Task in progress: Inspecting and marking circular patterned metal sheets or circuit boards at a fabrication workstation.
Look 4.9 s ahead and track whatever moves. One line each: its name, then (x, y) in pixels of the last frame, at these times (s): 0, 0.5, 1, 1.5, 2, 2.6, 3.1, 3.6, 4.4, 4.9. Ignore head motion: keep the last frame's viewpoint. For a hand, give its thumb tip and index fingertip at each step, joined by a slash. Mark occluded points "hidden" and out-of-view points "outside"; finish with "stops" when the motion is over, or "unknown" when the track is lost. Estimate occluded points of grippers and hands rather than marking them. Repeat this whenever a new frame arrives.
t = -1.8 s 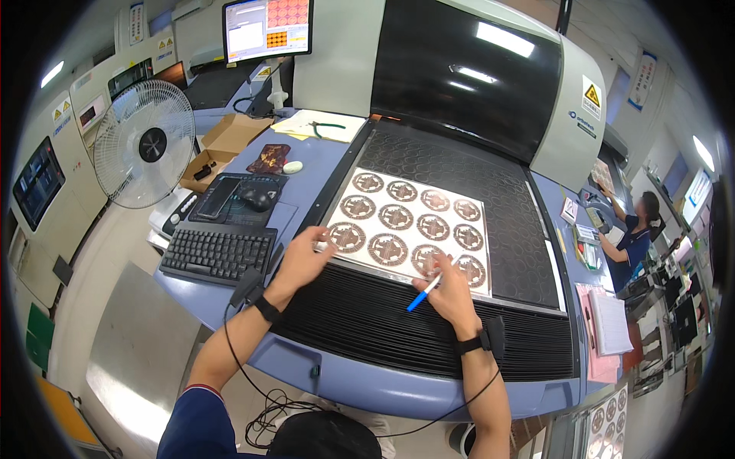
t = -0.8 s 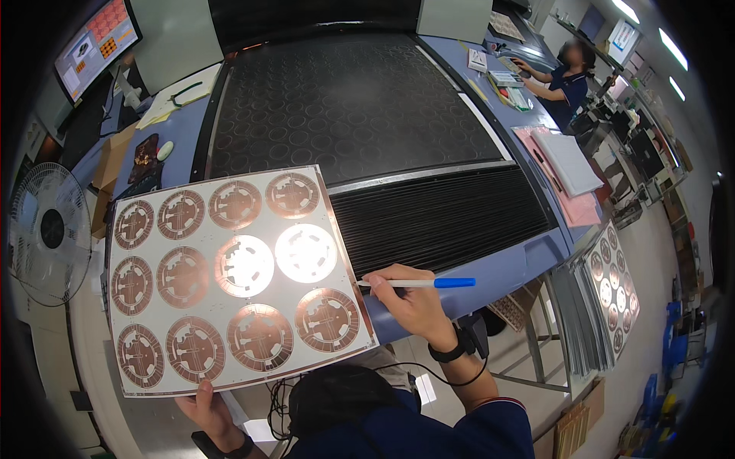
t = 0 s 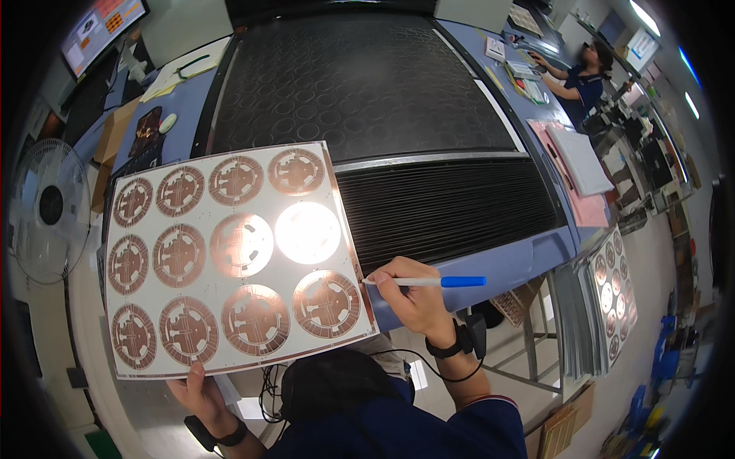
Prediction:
white pen with blue cap: (427, 281) (472, 223) (552, 287) (570, 300) (565, 315) (548, 354) (566, 221) (533, 152) (430, 123) (413, 165)
white panel with twelve copper circles: (225, 259) (142, 343) (197, 376) hidden hidden (186, 368) stops
white panel with twelve copper circles: (612, 294) (612, 294) (612, 294) (602, 280) (592, 296) (601, 186) (464, 91) (340, 67) (345, 86) (317, 85)
left hand: (193, 367)/(168, 340) (207, 406)/(202, 396) (232, 388)/(223, 386) (176, 299)/(175, 288) (229, 248)/(236, 233) (419, 160)/(439, 144) (198, 171)/(225, 149) (193, 142)/(224, 126) (302, 126)/(291, 115) (307, 183)/(288, 160)
right hand: (382, 275)/(376, 279) (455, 209)/(446, 214) (560, 245)/(562, 228) (573, 295)/(589, 291) (570, 334)/(561, 325) (565, 311)/(580, 289) (565, 180)/(553, 159) (511, 113)/(489, 112) (421, 112)/(428, 105) (401, 156)/(404, 136)

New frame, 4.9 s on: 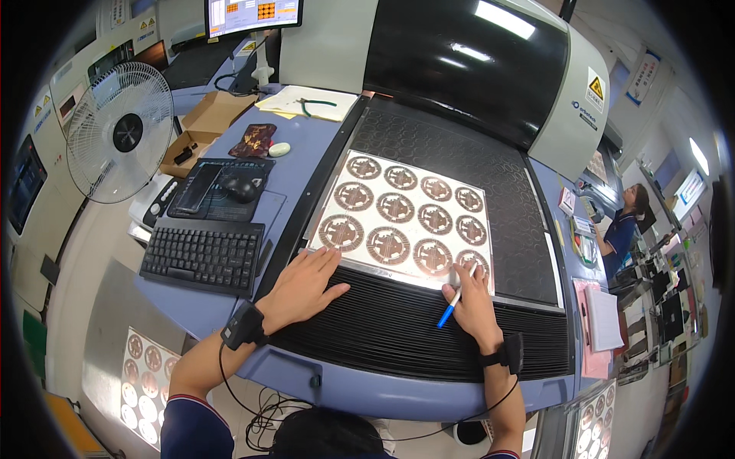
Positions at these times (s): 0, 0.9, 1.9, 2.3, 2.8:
white pen with blue cap: (455, 301) (465, 296) (413, 318) (403, 321) (398, 323)
white panel with twelve copper circles: (410, 220) (421, 231) (421, 231) (421, 231) hidden
left hand: (345, 288)/(333, 253) (237, 283)/(215, 253) (383, 296)/(388, 284) (379, 298)/(382, 284) (382, 312)/(385, 302)
right hand: (447, 288)/(457, 268) (458, 287)/(467, 265) (398, 300)/(397, 287) (386, 303)/(387, 293) (387, 307)/(387, 301)

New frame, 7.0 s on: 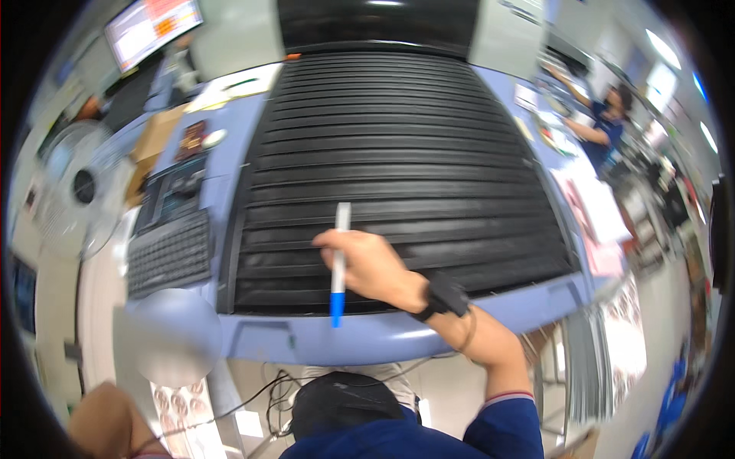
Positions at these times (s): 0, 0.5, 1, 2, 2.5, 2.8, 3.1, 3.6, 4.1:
white pen with blue cap: (340, 264) (348, 268) (344, 264) (386, 232) (494, 145) (481, 161) (468, 177) (446, 202) (428, 242)
white panel with twelve copper circles: hidden hidden hidden hidden hidden (286, 93) (286, 93) (327, 148) (302, 156)
right hand: (331, 255)/(325, 242) (333, 257)/(326, 245) (336, 254)/(330, 243) (372, 214)/(369, 207) (466, 134)/(462, 133) unknown

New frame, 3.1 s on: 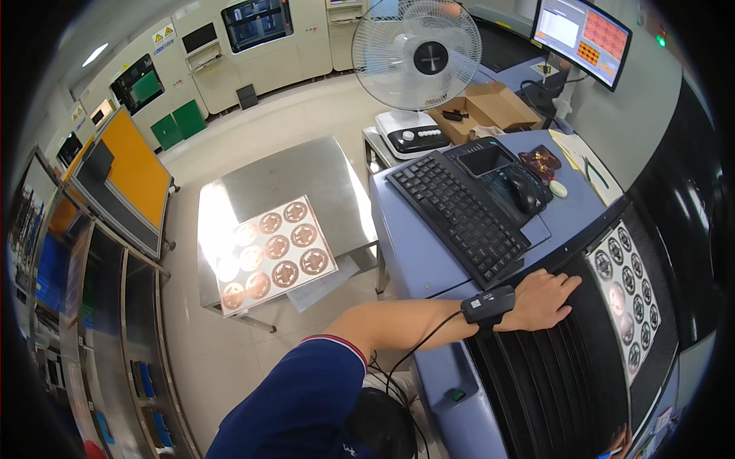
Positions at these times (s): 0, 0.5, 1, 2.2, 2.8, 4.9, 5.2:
white pen with blue cap: (610, 432) (588, 428) (562, 440) outside outside outside outside
white panel with twelve copper circles: (626, 298) (616, 328) (619, 329) (465, 310) (475, 320) hidden hidden
left hand: (565, 311)/(575, 282) (554, 321)/(567, 297) (586, 339)/(590, 318) (360, 301)/(370, 260) (372, 316)/(382, 272) (390, 252)/(394, 244) unknown
right hand: (627, 433)/(628, 428) (591, 412)/(605, 402) (571, 424)/(594, 413) outside outside unknown

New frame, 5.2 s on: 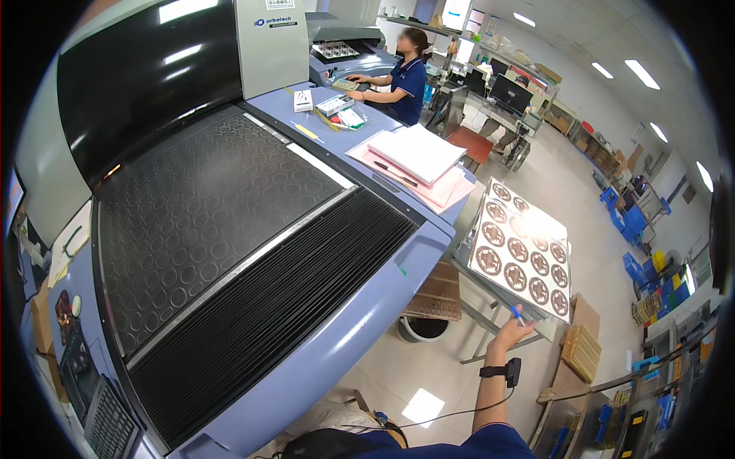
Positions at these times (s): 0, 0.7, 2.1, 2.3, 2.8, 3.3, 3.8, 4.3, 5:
white pen with blue cap: (516, 312) (517, 361) (412, 233) (398, 217) (346, 198) (266, 175) (261, 281) (260, 287) (248, 277)
white panel with twelve copper circles: (523, 259) (435, 165) (168, 204) (85, 273) (114, 302) (168, 247) (155, 265) (165, 263) (163, 260)
right hand: (519, 300)/(529, 309) (516, 307)/(511, 277) (362, 207)/(334, 199) (345, 184)/(321, 176) (292, 165)/(262, 178) (244, 189)/(246, 191) (245, 279)/(241, 257) (245, 283)/(237, 258) (236, 280)/(234, 254)

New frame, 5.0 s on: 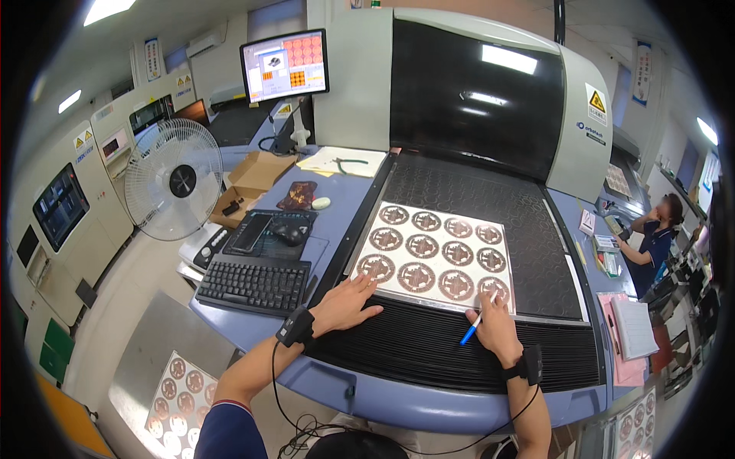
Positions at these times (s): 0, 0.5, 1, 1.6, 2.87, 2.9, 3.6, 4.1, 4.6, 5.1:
white pen with blue cap: (478, 319) (474, 319) (465, 319) (435, 358) (442, 361) (443, 361) (460, 340) (460, 338) (465, 344) (444, 347)
left hand: (379, 309)/(373, 283) (251, 304)/(233, 282) (366, 303)/(366, 290) (417, 349)/(405, 347) (420, 354)/(409, 353) (421, 354)/(410, 353) (434, 340)/(425, 338) (437, 333)/(426, 333) (432, 338)/(421, 336) (304, 354)/(360, 378)
right hand: (469, 313)/(482, 296) (467, 314)/(480, 296) (452, 304)/(459, 281) (423, 338)/(420, 332) (430, 342)/(426, 337) (431, 341)/(426, 336) (439, 325)/(440, 318) (438, 321)/(441, 314) (447, 323)/(445, 318) (431, 329)/(431, 317)

